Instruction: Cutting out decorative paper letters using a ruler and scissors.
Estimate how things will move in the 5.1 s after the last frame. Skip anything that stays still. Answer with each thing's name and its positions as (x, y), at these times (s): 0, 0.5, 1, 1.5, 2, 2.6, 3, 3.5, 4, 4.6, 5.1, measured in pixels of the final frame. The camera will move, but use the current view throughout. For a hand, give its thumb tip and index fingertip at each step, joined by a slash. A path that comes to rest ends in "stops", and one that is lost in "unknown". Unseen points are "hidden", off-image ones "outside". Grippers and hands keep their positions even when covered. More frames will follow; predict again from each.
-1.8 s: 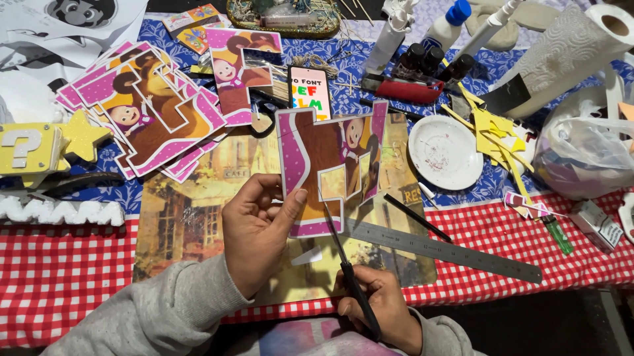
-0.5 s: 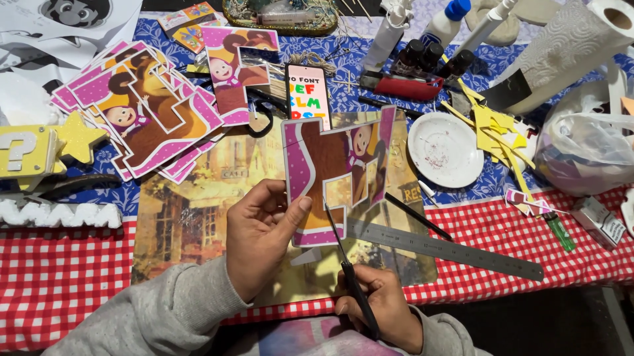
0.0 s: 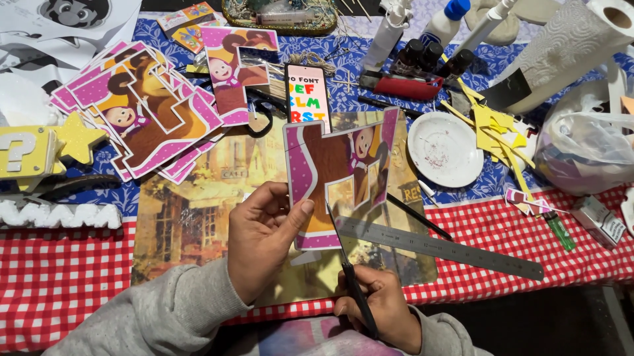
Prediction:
pink cartoon-print paper letter E: (339, 169) (341, 170) (341, 176) (339, 187) (345, 185) (345, 185) (347, 190) (362, 206) (367, 216) (354, 206) (348, 203)
black-handled scissors: (350, 272) (350, 270) (347, 272) (342, 279) (344, 278) (348, 278) (352, 277) (360, 289) (367, 299) (374, 306) (370, 301)
left hand: (306, 205)/(303, 196) (308, 207)/(305, 199) (307, 208)/(306, 198) (293, 188)/(321, 178) (286, 186)/(317, 181) (278, 185)/(316, 174) (300, 202)/(330, 214) (312, 238)/(320, 223) (312, 244)/(315, 230) (313, 240)/(314, 231) (320, 241)/(319, 231)
right hand: (335, 305)/(342, 296) (337, 302)/(341, 292) (331, 305)/(341, 296) (333, 313)/(339, 299) (336, 314)/(341, 301) (342, 312)/(350, 306) (342, 305)/(348, 304) (350, 316)/(356, 305) (362, 333)/(370, 327) (363, 337)/(365, 326) (359, 329)/(364, 324)

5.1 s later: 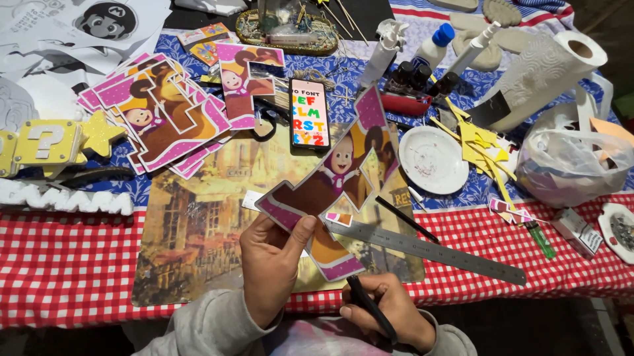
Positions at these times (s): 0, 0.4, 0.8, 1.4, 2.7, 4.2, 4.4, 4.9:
pink cartoon-print paper letter E: (335, 188) (341, 191) (341, 191) (340, 190) (362, 201) (318, 181) (325, 191) (340, 213)
black-handled scissors: (356, 287) (356, 288) (355, 287) (355, 286) (408, 251) (421, 246) (451, 239) (423, 234)
left hand: (310, 220)/(309, 212) (315, 221)/(318, 215) (314, 220)/(315, 211) (315, 220)/(315, 209) (319, 230)/(319, 210) (279, 215)/(284, 201) (287, 215)/(292, 204) (305, 226)/(307, 217)
right hand: (345, 312)/(350, 308) (342, 308)/(348, 307) (341, 309)/(346, 305) (340, 307)/(345, 303) (358, 265)/(363, 248) (395, 249)/(408, 234) (416, 251)/(423, 233) (380, 251)/(399, 241)

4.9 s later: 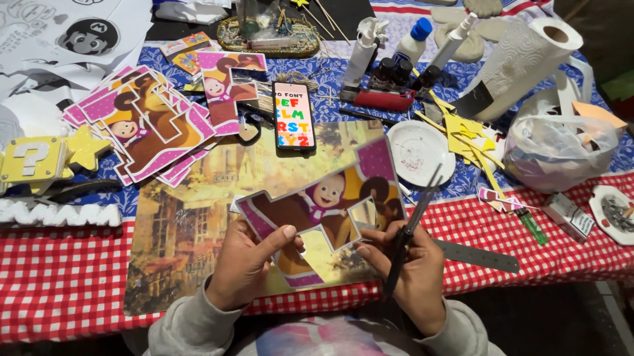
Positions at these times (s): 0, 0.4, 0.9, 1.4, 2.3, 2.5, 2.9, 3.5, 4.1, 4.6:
pink cartoon-print paper letter E: (323, 214) (343, 213) (324, 227) (279, 215) (283, 207) stops
black-handled scissors: (407, 229) (426, 223) (405, 230) (369, 257) (337, 271) stops
left hand: (288, 229)/(290, 220) (257, 212)/(308, 207) (331, 272)/(332, 238) (298, 230)/(298, 228) (303, 218)/(303, 213) (305, 219)/(306, 214) (307, 221)/(311, 220) (306, 221)/(309, 215) (306, 221)/(305, 210) (306, 222)/(305, 210)
right hand: (366, 249)/(384, 238) (371, 238)/(390, 230) (360, 246)/(377, 239) (356, 287)/(353, 269) (334, 305)/(327, 285) (335, 306)/(327, 284) (337, 306)/(328, 286) stops

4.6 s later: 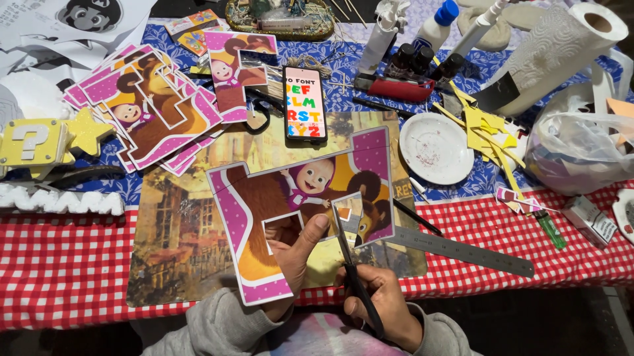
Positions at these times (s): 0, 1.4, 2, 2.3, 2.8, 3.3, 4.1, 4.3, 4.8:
pink cartoon-print paper letter E: (301, 206) (302, 205) (303, 205) (303, 206) (280, 199) (312, 212) stops
black-handled scissors: (351, 269) (351, 269) (351, 269) (351, 270) (390, 311) (405, 273) (409, 265) stops
left hand: (323, 218)/(321, 205) (324, 217)/(321, 206) (325, 218)/(322, 205) (324, 218)/(324, 205) (300, 212)/(301, 201) (320, 233)/(322, 218) (325, 237)/(322, 222) (323, 236)/(319, 221) (326, 237)/(326, 221)
right hand: (349, 304)/(337, 284) (345, 304)/(338, 283) (341, 304)/(342, 293) (343, 305)/(344, 297) (393, 343)/(382, 325) (413, 311)/(407, 293) (417, 304)/(413, 279) (418, 302)/(414, 279) (420, 303)/(411, 274)

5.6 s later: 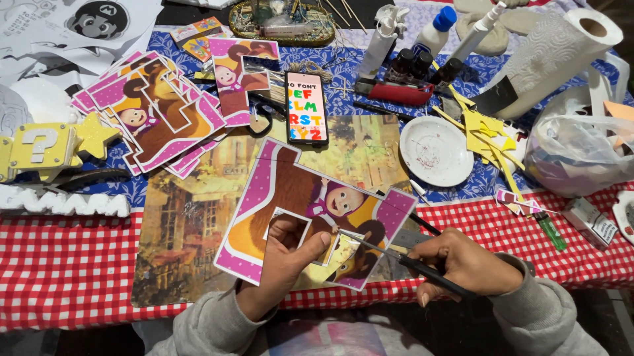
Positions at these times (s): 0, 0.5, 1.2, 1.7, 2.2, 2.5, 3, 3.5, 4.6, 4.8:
pink cartoon-print paper letter E: (316, 215) (322, 216) (327, 220) (327, 219) (301, 198) (336, 212) (343, 225) (318, 203) (333, 201) (332, 204)
black-handled scissors: (408, 261) (407, 264) (399, 263) (398, 261) (425, 227) (444, 203) (447, 167) (438, 255) (397, 287) (383, 292)
left hand: (325, 236)/(324, 222) (327, 240)/(324, 226) (334, 249)/(335, 232) (334, 246)/(336, 231) (315, 216)/(314, 205) (347, 244)/(342, 222) (272, 224)/(303, 197) (274, 221)/(268, 201) (306, 195)/(310, 192) (307, 200)/(313, 197)
right hand: (417, 299)/(412, 273) (424, 304)/(411, 281) (421, 303)/(407, 282) (420, 300)/(409, 281) (413, 273)/(405, 250) (390, 223)/(398, 200) (402, 207)/(408, 181) (406, 270)/(414, 241) (401, 325)/(386, 296) (380, 330)/(372, 305)

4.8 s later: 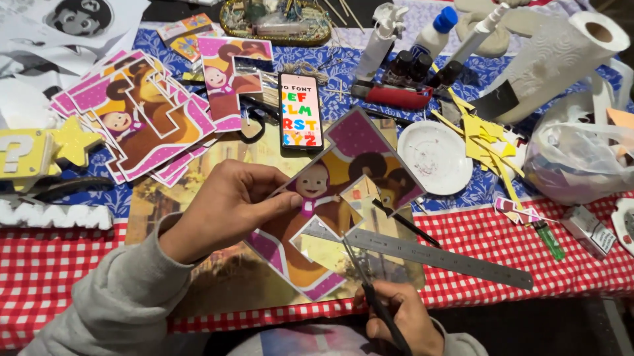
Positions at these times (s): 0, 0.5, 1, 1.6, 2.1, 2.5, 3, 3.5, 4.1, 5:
pink cartoon-print paper letter E: (322, 205) (316, 206) (318, 208) (318, 212) (316, 215) (316, 217) (315, 218) (315, 217) (318, 219) (330, 196)
black-handled scissors: (371, 292) (366, 289) (363, 288) (362, 290) (360, 290) (360, 291) (360, 291) (360, 291) (360, 290) (382, 317)
right hand: (367, 331)/(359, 305) (365, 325)/(356, 308) (357, 324)/(354, 306) (356, 325)/(354, 309) (357, 329)/(355, 310) (357, 329)/(354, 311) (357, 332)/(357, 314) (357, 330)/(358, 314) (356, 329)/(360, 317) (355, 324)/(349, 292)

